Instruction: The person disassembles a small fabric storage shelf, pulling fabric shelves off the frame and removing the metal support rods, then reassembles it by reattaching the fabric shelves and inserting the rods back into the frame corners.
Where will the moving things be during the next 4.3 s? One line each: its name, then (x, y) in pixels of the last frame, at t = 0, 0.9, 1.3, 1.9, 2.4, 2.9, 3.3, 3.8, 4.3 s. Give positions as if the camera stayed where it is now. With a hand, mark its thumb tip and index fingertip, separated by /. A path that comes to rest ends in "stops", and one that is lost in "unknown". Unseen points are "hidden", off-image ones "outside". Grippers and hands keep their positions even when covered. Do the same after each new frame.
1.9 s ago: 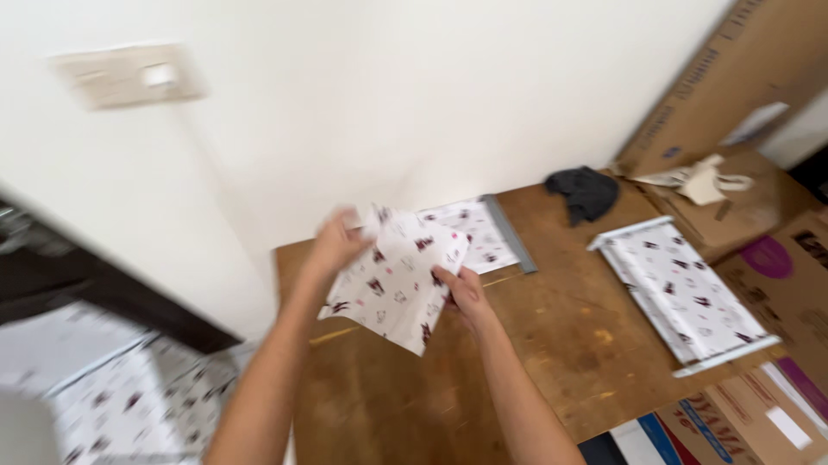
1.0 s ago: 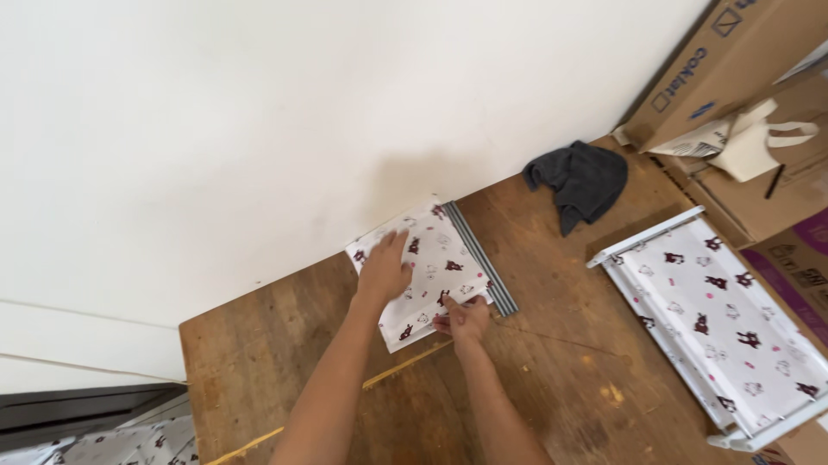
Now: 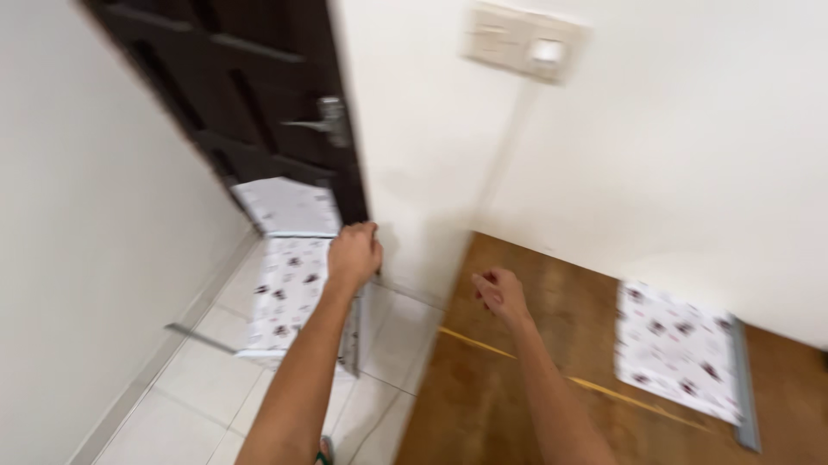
white patterned fabric panel: (287, 207) (294, 204) (271, 172) (391, 151) (715, 332) (717, 374) (722, 358) (751, 346) (751, 346)
left hand: (373, 242)/(373, 228) (276, 208)/(268, 193) (249, 168)/(247, 164) (309, 164)/(352, 166) (642, 320)/(635, 313) (651, 381)/(641, 377) (673, 374)/(638, 386) (641, 377)/(618, 375) (412, 364)/(413, 374)
right hand: (476, 274)/(477, 280) (330, 215)/(342, 190) (305, 159)/(320, 171) (472, 133)/(477, 124) (815, 380)/(815, 360) (798, 388)/(802, 368) (712, 411)/(701, 374) (684, 387)/(687, 346) (437, 371)/(429, 380)

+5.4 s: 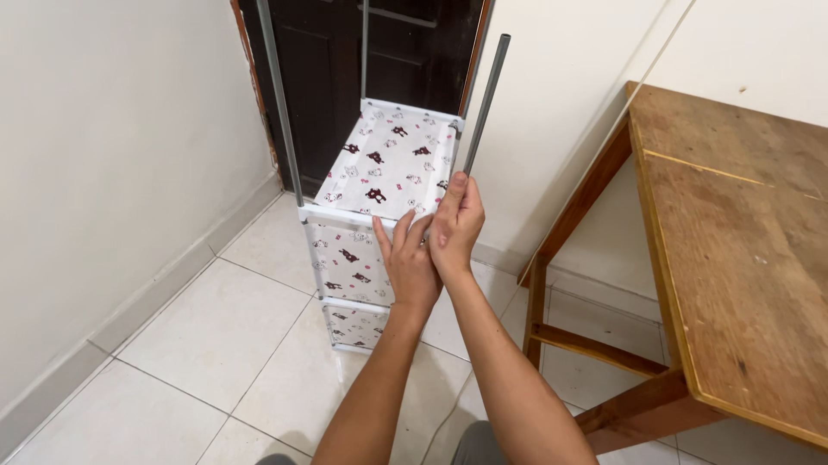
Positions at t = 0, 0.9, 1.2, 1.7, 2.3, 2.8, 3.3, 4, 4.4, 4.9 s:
fabric storage shelf: (375, 220) (411, 240) (398, 266) (369, 279) (354, 249) (325, 234) (325, 237) (317, 242) (319, 256) (368, 239)
gray metal rod: (483, 116) (466, 109) (451, 36) (240, 113) (288, 101) (379, 98) (389, 103) (335, 108) (346, 119) (359, 114)
gray metal rod: (474, 62) (474, 62) (474, 62) (474, 62) (479, 120) (426, 136) (452, 130) (346, 101) (342, 127) (357, 122)
left hand: (442, 245)/(438, 230) (428, 268)/(423, 253) (360, 271)/(367, 262) (314, 185)/(334, 181) (292, 157)/(298, 172) (404, 158)/(406, 178) (412, 156)/(416, 176) (388, 160)/(399, 168) (377, 176)/(385, 193) (354, 162)/(349, 174)
right hand: (460, 179)/(447, 205) (453, 165)/(428, 209) (453, 102)/(436, 119) (313, 202)/(307, 184) (472, 166)/(456, 182) (430, 170)/(414, 196) (442, 169)/(427, 205) (409, 180)/(409, 163) (419, 183)/(407, 194) (380, 232)/(378, 256)

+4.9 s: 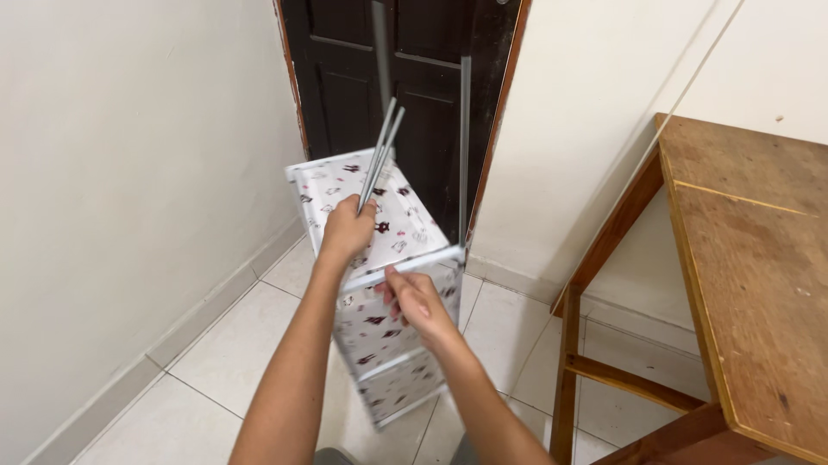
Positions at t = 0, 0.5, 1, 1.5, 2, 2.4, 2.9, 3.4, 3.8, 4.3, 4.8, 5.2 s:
fabric storage shelf: (382, 278) (371, 283) (374, 285) (364, 291) (368, 284) (390, 264) (381, 293) (351, 284) (320, 278) (313, 262) stops
gray metal rod: (376, 158) (399, 152) (415, 166) (344, 176) (359, 165) (294, 142) (316, 189) (297, 132) (383, 180) (382, 175) (384, 177) (425, 101)
gray metal rod: (383, 161) (402, 158) (417, 171) (326, 166) (337, 154) (293, 139) (302, 163) (287, 119) (372, 164) (372, 171) (366, 181) (416, 1)
gray metal rod: (464, 152) (473, 170) (531, 105) (332, 174) (347, 155) (276, 139) (294, 169) (278, 120) (368, 161) (371, 166) (373, 155) (419, 117)
gray metal rod: (383, 65) (383, 65) (383, 65) (383, 65) (383, 65) (383, 65) (383, 65) (451, 156) (424, 148) (433, 104) (371, 192) outside
left hand: (370, 202)/(367, 213) (392, 214)/(387, 225) (403, 224)/(395, 233) (367, 208)/(379, 208) (377, 215)/(386, 219) (321, 195)/(330, 198) (318, 222)/(329, 230) (310, 177)/(317, 178) (389, 204)/(395, 211) (391, 208)/(399, 211) (404, 224)/(415, 219) (440, 159)/(441, 152)
right hand: (393, 272)/(391, 296) (455, 238)/(447, 242) (498, 180)/(475, 219) (383, 245)/(378, 225) (436, 241)/(423, 256) (402, 271)/(387, 276) (505, 230)/(519, 224) (439, 262)/(435, 259) (423, 241)/(422, 235) (435, 200)/(417, 205) (415, 251)/(405, 246) (437, 190)/(425, 198)

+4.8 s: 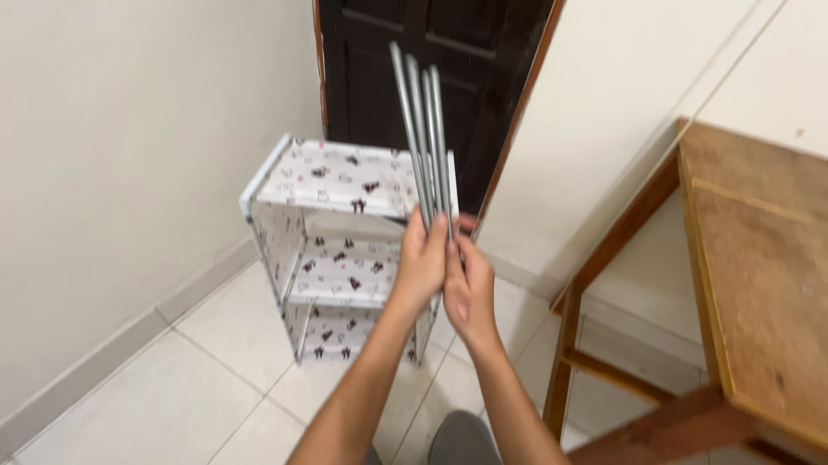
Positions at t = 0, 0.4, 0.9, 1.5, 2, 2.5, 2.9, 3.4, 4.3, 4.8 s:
gray metal rod: (427, 161) (479, 88) outside outside outside outside outside outside hidden hidden
gray metal rod: (422, 155) (474, 84) outside outside outside outside outside outside hidden hidden
gray metal rod: (413, 142) (472, 73) outside outside outside outside outside outside hidden hidden
gray metal rod: (440, 158) (500, 37) outside hidden hidden hidden outside outside hidden hidden
left hand: (442, 210)/(453, 207) (491, 145)/(490, 140) outside unknown
right hand: (450, 238)/(440, 234) (483, 177)/(468, 185) outside unknown

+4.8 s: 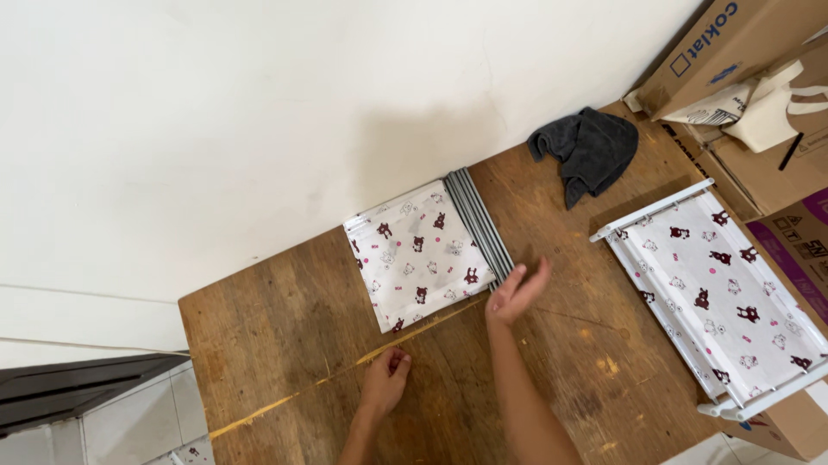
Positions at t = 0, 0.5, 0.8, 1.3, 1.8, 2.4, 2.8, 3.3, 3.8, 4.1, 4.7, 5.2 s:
fabric storage shelf: (188, 456) (188, 456) (188, 456) (188, 456) (188, 456) (188, 456) (188, 456) (188, 456) outside outside outside outside
left hand: (407, 358)/(405, 359) (397, 353)/(393, 350) (386, 329)/(370, 314) (386, 331)/(369, 312) (386, 343)/(371, 323) (186, 462)/(169, 451) outside outside outside outside outside outside
right hand: (524, 266)/(545, 260) (509, 263)/(530, 252) (490, 244)/(498, 228) (495, 253)/(505, 229) (491, 243)/(503, 234) (282, 360)/(283, 342) outside outside outside outside outside outside

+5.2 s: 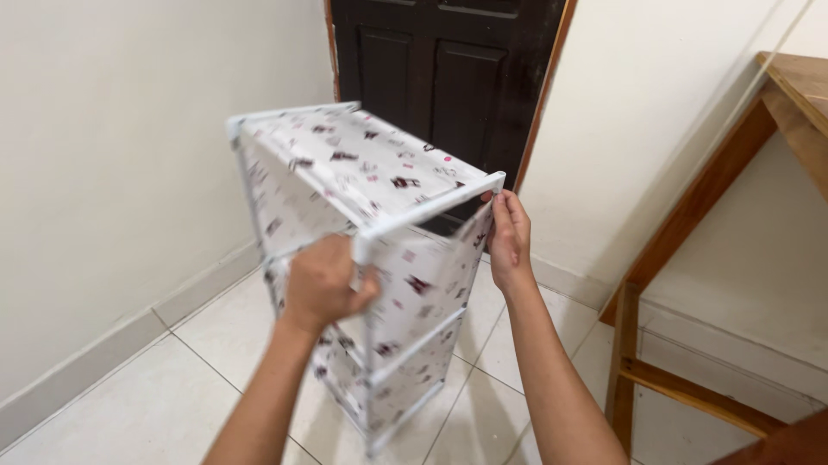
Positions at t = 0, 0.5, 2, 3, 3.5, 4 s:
fabric storage shelf: (362, 258) (385, 252) (368, 239) (369, 246) (354, 236) (346, 243)
left hand: (368, 266)/(362, 247) (311, 202)/(317, 207) (430, 282)/(358, 247) (306, 291)/(286, 296) (334, 255)/(315, 237) (446, 225)/(451, 211)
right hand: (503, 195)/(485, 200) (490, 202)/(472, 210) (422, 212)/(408, 234) (460, 228)/(499, 196) (461, 206)/(450, 199) (446, 224)/(441, 221)

